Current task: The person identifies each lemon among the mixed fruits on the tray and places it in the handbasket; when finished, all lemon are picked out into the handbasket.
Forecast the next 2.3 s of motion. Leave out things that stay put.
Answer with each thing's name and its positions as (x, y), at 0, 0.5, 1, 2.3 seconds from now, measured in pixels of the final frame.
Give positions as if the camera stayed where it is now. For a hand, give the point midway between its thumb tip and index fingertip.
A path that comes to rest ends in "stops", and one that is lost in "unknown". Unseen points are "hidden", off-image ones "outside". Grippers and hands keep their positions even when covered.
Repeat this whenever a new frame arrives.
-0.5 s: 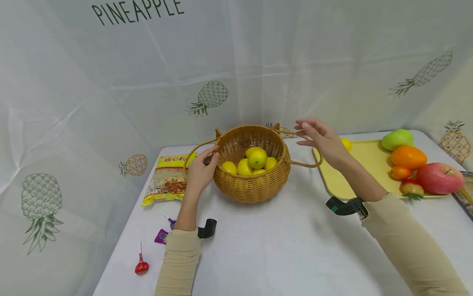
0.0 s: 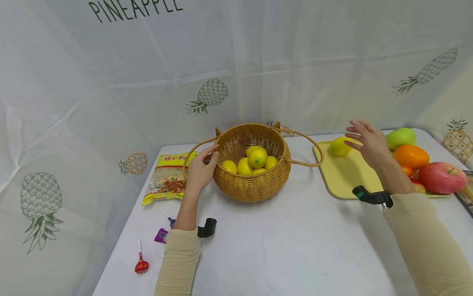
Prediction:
right hand: (357, 120) (362, 131) (346, 136) unknown

